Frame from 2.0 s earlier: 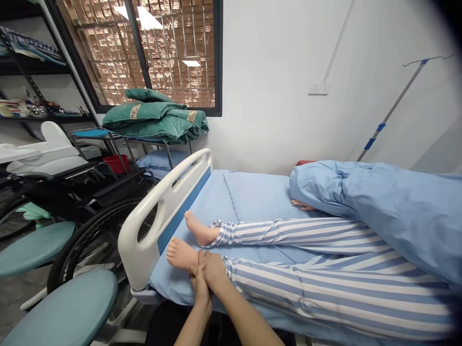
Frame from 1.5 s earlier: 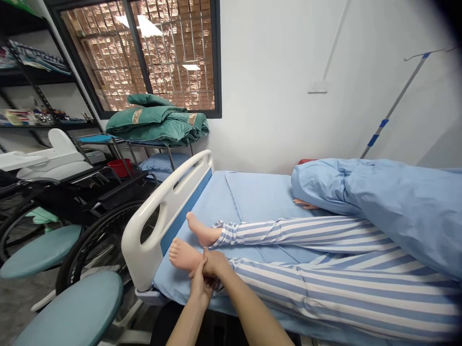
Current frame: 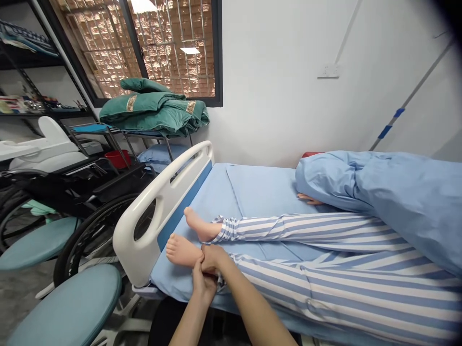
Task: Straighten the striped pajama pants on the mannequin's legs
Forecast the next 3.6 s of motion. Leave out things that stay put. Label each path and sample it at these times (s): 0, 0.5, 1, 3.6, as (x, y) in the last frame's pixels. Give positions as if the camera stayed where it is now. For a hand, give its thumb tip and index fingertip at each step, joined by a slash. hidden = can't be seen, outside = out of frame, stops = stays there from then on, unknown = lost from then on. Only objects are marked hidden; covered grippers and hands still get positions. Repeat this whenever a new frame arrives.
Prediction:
left hand: (207, 256)/(211, 252) (207, 256)/(209, 251) (205, 265)/(210, 261) (194, 214)/(192, 212)
right hand: (203, 268)/(204, 257) (204, 263)/(204, 255) (200, 269)/(204, 254) (205, 245)/(207, 225)

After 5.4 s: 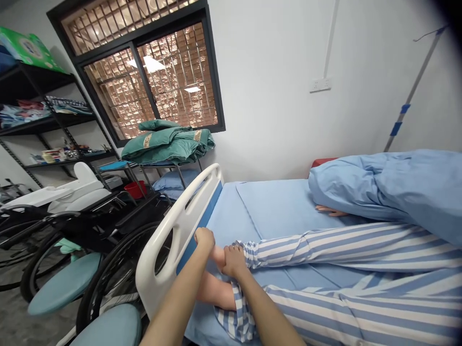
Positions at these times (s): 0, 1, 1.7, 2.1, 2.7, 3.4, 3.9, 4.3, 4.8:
left hand: (215, 237)/(215, 242) (207, 239)/(206, 239) (211, 238)/(208, 240) (207, 235)/(205, 237) (199, 266)/(197, 264) (211, 262)/(206, 265) (212, 255)/(209, 248) (205, 257)/(202, 258) unknown
right hand: (222, 269)/(226, 254) (222, 269)/(225, 253) (222, 269)/(226, 253) (222, 268)/(226, 253) (221, 270)/(223, 257) (221, 313)/(224, 281) (218, 307)/(223, 268) (219, 307)/(225, 278) (219, 309)/(224, 278)

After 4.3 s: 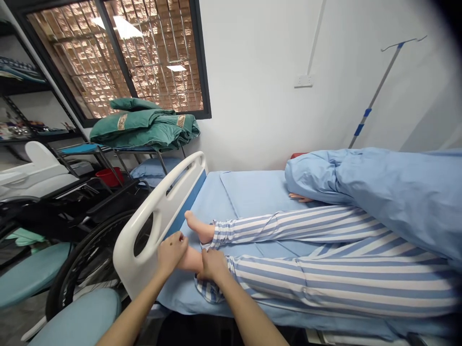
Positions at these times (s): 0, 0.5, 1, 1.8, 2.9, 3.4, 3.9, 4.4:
right hand: (198, 280)/(204, 256) (198, 281)/(204, 256) (198, 280)/(204, 256) (198, 280)/(204, 258) (198, 281)/(204, 259) (197, 280)/(204, 259) (194, 277)/(202, 256) (202, 250)/(201, 249)

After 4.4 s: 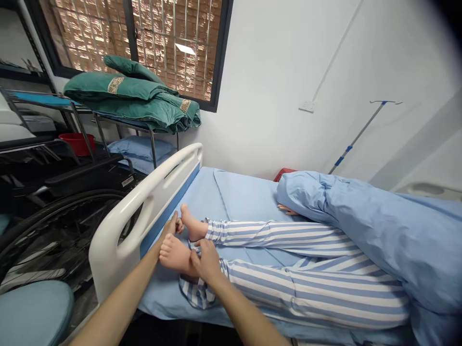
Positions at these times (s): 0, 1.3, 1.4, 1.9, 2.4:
right hand: (197, 249)/(196, 247) (191, 245)/(199, 218) stops

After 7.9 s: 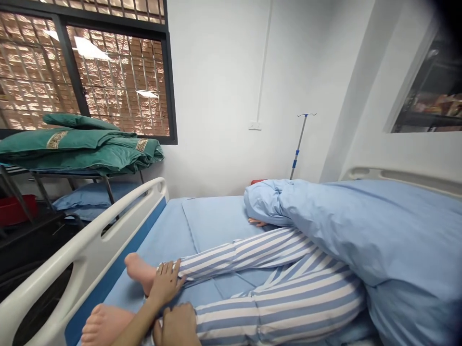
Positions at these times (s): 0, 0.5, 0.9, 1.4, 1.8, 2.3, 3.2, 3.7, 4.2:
blue and white striped pajama pants: (282, 286) (282, 286) (279, 286) (274, 285) (270, 283) (269, 279) (269, 278) (271, 278) (273, 281)
left hand: (185, 275)/(181, 260) (192, 261)/(190, 249) (197, 264)/(193, 256) (191, 266)/(192, 260) (189, 261)/(192, 255) (179, 259)/(183, 260) (185, 253)/(187, 255) (190, 247)/(192, 246) (192, 250)/(194, 252)
right hand: (160, 322)/(168, 317) (159, 321)/(168, 318) (160, 323)/(168, 318) (183, 261)/(183, 264) (189, 250)/(188, 257) (185, 243)/(184, 252) (191, 239)/(189, 249) (196, 240)/(194, 249) (197, 241)/(196, 250)

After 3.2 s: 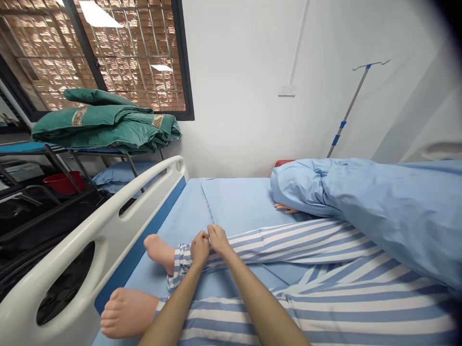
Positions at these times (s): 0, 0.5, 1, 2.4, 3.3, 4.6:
blue and white striped pajama pants: (312, 286) (314, 287) (316, 290) (326, 288) (334, 287) (335, 288)
left hand: (204, 240)/(207, 243) (210, 235)/(212, 234) (213, 238)/(215, 240) (226, 228)/(228, 233) (237, 225)/(238, 230) (240, 229)/(244, 234)
right hand: (211, 227)/(208, 237) (216, 228)/(215, 237) (218, 228)/(216, 238) (232, 225)/(228, 234) (244, 223)/(241, 232) (251, 216)/(251, 225)

